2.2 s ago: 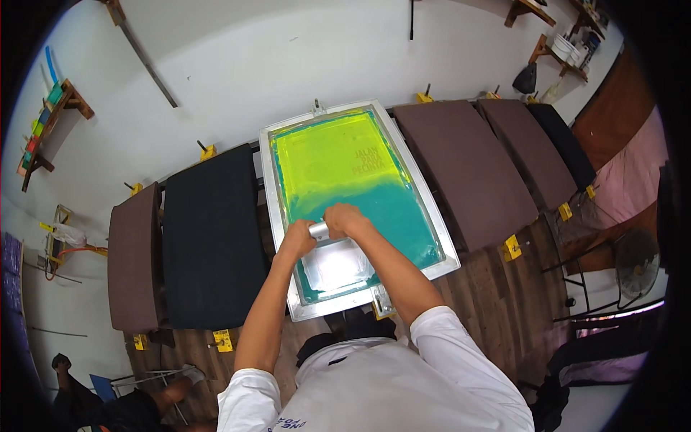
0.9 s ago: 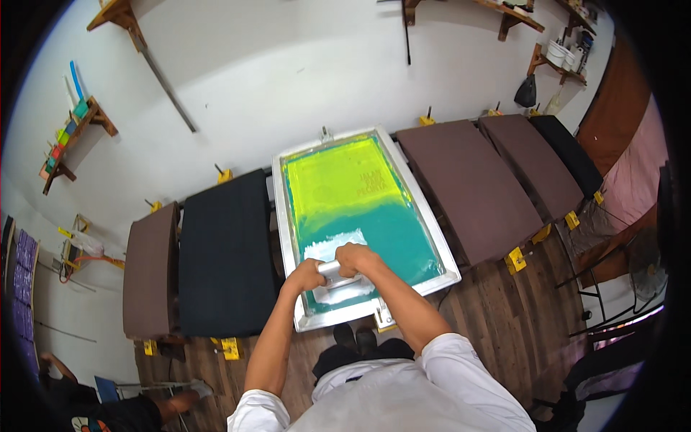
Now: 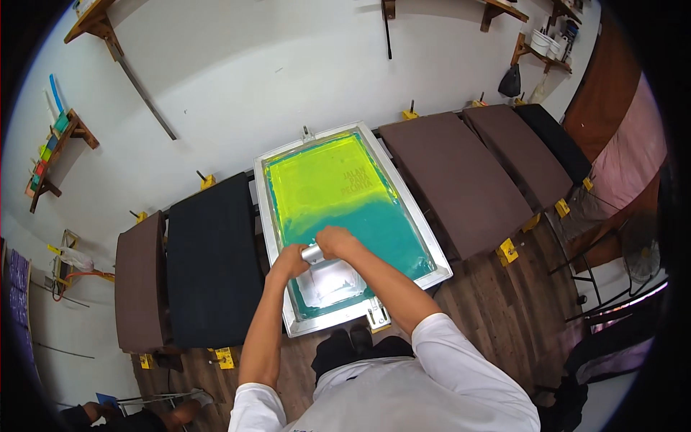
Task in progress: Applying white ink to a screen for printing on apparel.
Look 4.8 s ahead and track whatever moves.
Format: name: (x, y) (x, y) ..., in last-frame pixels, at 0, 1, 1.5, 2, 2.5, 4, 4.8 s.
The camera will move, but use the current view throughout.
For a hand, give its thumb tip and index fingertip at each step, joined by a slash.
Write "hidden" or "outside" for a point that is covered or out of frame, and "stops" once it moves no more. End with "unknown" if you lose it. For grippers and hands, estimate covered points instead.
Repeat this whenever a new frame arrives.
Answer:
metal squeegee with amber blade: (313, 255) (321, 266) (328, 286) (340, 297) (343, 307) (348, 311) (219, 335)
aluminium-framed green and yellow printing screen: (343, 219) (343, 219) (343, 219) (343, 219) (343, 219) (343, 217) (222, 246)
left hand: (308, 265)/(308, 254) (311, 276)/(318, 260) (317, 294)/(325, 278) (331, 314)/(333, 292) (339, 335)/(335, 303) (277, 302)/(285, 308) (162, 315)/(171, 319)
right hand: (329, 256)/(326, 249) (335, 265)/(332, 258) (344, 284)/(339, 277) (358, 305)/(349, 291) (365, 327)/(346, 302) (455, 235)/(454, 249) (322, 279)/(332, 298)

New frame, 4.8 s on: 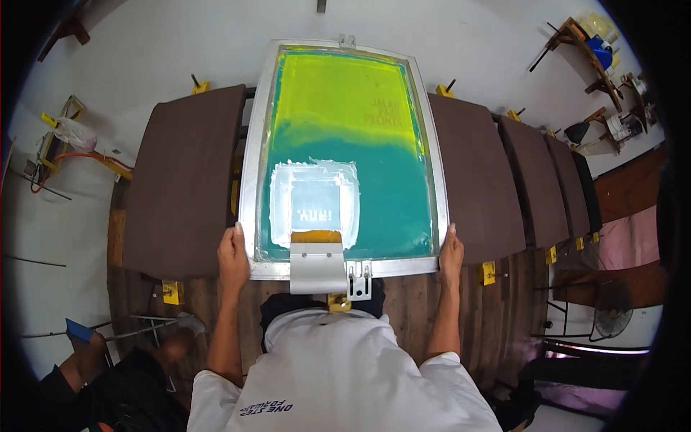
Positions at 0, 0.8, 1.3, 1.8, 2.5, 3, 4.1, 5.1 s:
metal squeegee with amber blade: (317, 264) (313, 279) (313, 276) (310, 273) (309, 221) (314, 253) (327, 202) (318, 265)
aluminium-framed green and yellow printing screen: (345, 154) (334, 172) stops
left hand: (237, 228)/(242, 234) (243, 251)/(246, 253) (250, 251)/(249, 250) (298, 303)/(305, 272) (289, 228)/(302, 217) (292, 259)/(308, 244) (302, 211)/(317, 202) (294, 277)/(309, 257)
right hand: (453, 225)/(442, 243) (436, 239)/(429, 256) (430, 242)/(428, 254) (320, 296)/(314, 266) (320, 230)/(316, 222) (327, 262)/(314, 244) (340, 208)/(330, 199) (329, 279)/(316, 256)

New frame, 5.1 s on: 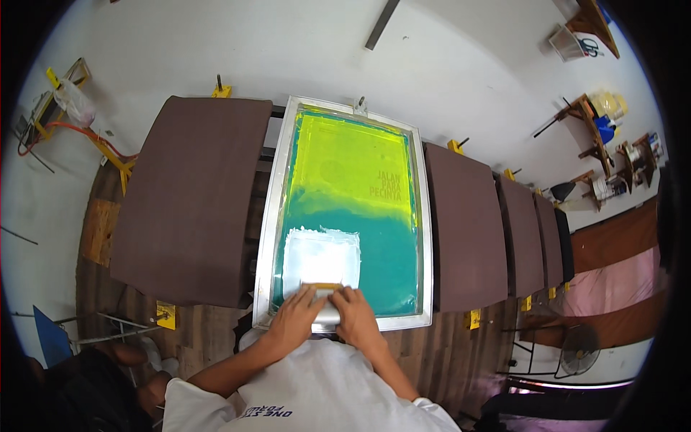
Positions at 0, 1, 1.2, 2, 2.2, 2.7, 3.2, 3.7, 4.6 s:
metal squeegee with amber blade: (325, 306) (339, 273) (336, 283) (321, 309) (326, 307) (323, 306) (320, 291) (331, 274) (324, 305)
left hand: (305, 317)/(324, 298) (322, 272)/(340, 262) (322, 275)/(337, 273) (301, 321)/(320, 304) (305, 310)/(322, 292) (305, 315)/(322, 299) (300, 303)/(315, 285) (313, 276)/(331, 261) (304, 316)/(320, 301)
right hand: (341, 320)/(331, 297) (354, 280)/(347, 263) (349, 292)/(345, 274) (340, 326)/(329, 304) (346, 313)/(333, 293) (340, 323)/(331, 297) (338, 307)/(327, 283) (350, 285)/(340, 263) (341, 324)/(332, 300)

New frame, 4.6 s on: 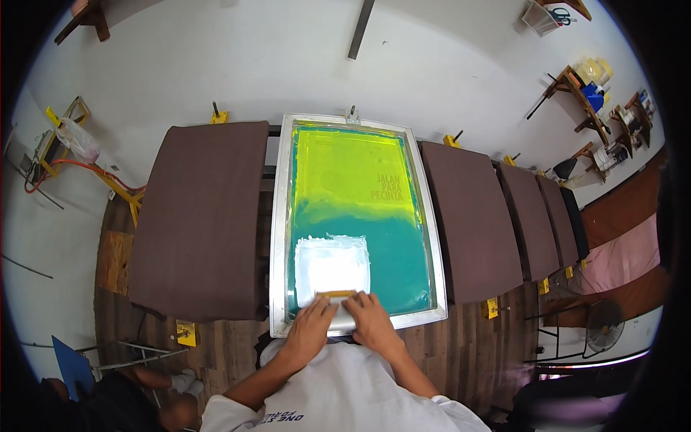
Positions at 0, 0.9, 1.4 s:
right hand: (357, 327)/(346, 303) (356, 312)/(343, 293) (354, 329)/(344, 305)

